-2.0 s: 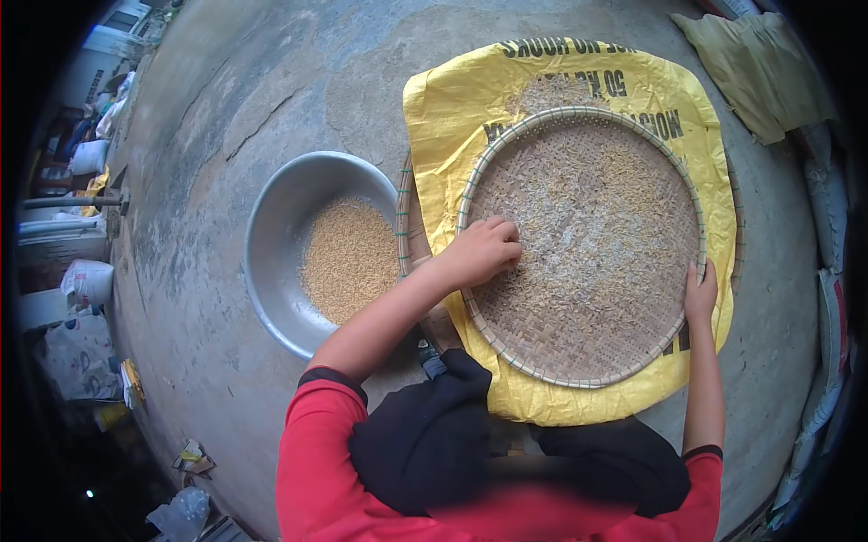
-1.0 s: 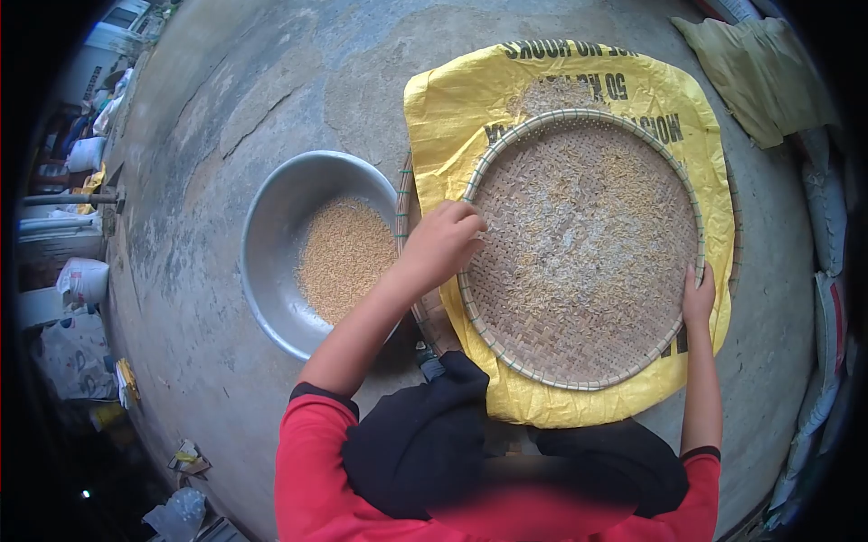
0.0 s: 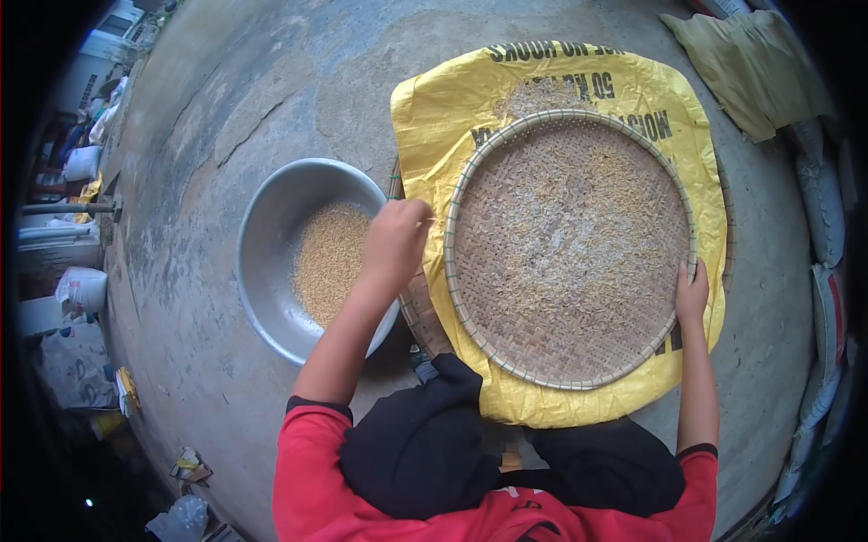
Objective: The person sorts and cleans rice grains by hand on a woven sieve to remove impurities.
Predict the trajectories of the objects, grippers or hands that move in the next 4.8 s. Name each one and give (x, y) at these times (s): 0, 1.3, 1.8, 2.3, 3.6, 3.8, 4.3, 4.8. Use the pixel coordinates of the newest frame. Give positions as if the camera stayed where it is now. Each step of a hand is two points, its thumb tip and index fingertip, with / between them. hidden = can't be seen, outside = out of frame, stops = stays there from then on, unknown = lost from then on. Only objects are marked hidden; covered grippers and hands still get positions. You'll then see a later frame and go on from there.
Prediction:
left hand: (427, 230)/(426, 220) (487, 258)/(484, 250) (449, 266)/(446, 250) (506, 277)/(500, 271) (372, 249)/(388, 252) (359, 252)/(347, 251) (486, 278)/(485, 269) (375, 254)/(371, 240)

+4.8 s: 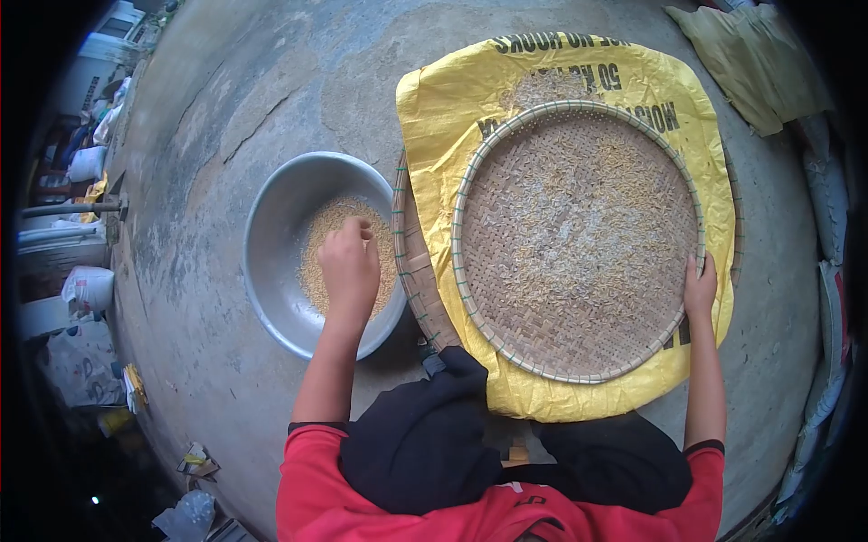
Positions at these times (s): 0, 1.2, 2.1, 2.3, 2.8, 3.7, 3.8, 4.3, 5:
left hand: (382, 246)/(378, 232) (508, 282)/(509, 273) (510, 268)/(512, 260) (494, 257)/(507, 246) (378, 240)/(370, 243) (506, 268)/(509, 260) (497, 265)/(499, 256) (494, 271)/(494, 264) (505, 279)/(506, 272)

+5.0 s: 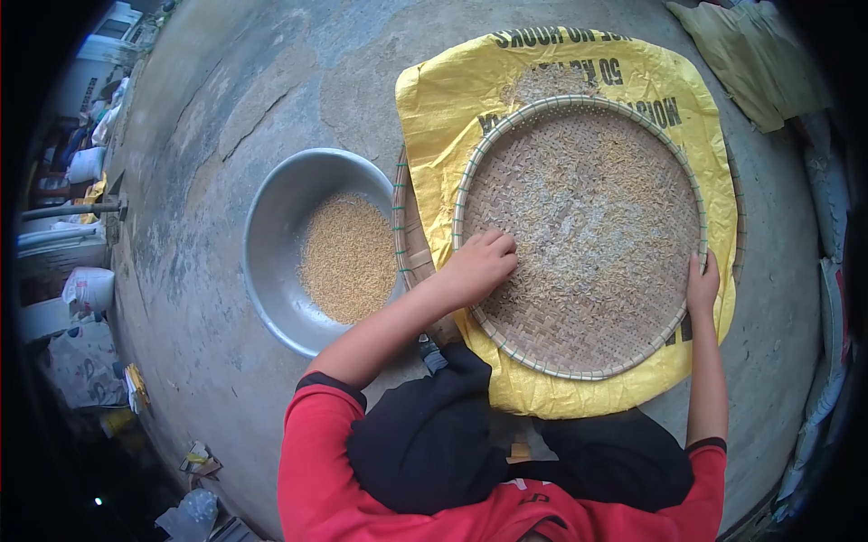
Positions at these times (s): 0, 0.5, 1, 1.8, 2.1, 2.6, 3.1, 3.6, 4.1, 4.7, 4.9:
round woven bamboo sieve: (579, 237) (579, 237) (579, 238) (580, 237) (579, 237) (580, 237) (580, 238) (580, 238) (581, 238) (589, 259) (618, 278)
left hand: (507, 276)/(507, 268) (506, 274)/(508, 267) (356, 254)/(348, 234) (504, 276)/(506, 269) (503, 274)/(505, 268) (498, 268)/(499, 259) (507, 276)/(505, 268) (440, 252)/(433, 234) (499, 284)/(506, 260) (449, 209)/(430, 205) (459, 222)/(440, 218)
right hand: (696, 253)/(700, 248) (696, 253)/(700, 249) (696, 253)/(700, 249) (696, 254)/(700, 248) (696, 253)/(701, 248) (695, 253)/(700, 249) (696, 253)/(700, 248) (695, 253)/(700, 249) (700, 254)/(705, 246) (719, 268)/(726, 269) (734, 268)/(737, 271)

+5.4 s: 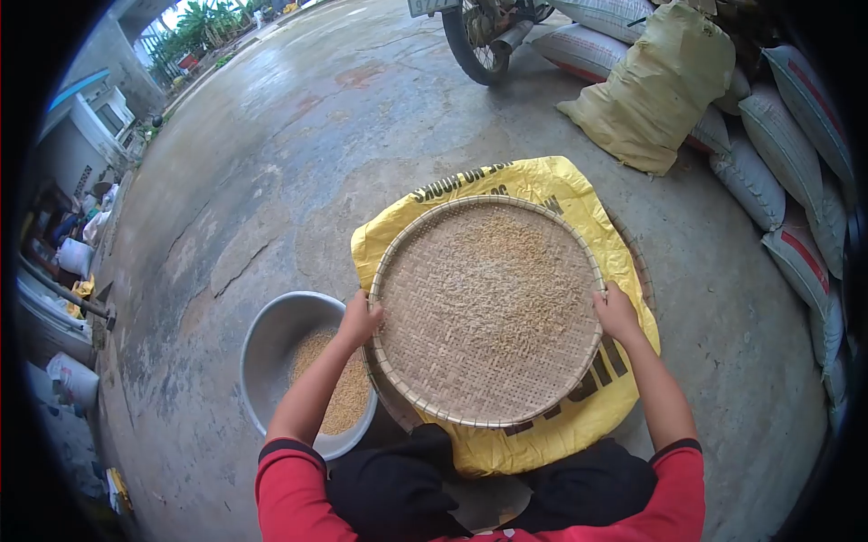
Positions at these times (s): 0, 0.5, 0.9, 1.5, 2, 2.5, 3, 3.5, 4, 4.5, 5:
left hand: (390, 307)/(379, 301) (394, 309)/(386, 305) (393, 322)/(380, 319) (416, 323)/(415, 316) (422, 325)/(422, 321) (423, 326)/(425, 322) (424, 324)/(427, 318) (423, 326)/(428, 316) (391, 324)/(390, 320) (337, 347)/(331, 341) (413, 349)/(408, 343)
right hand: (602, 290)/(611, 287) (605, 292)/(616, 291) (593, 304)/(599, 298) stops

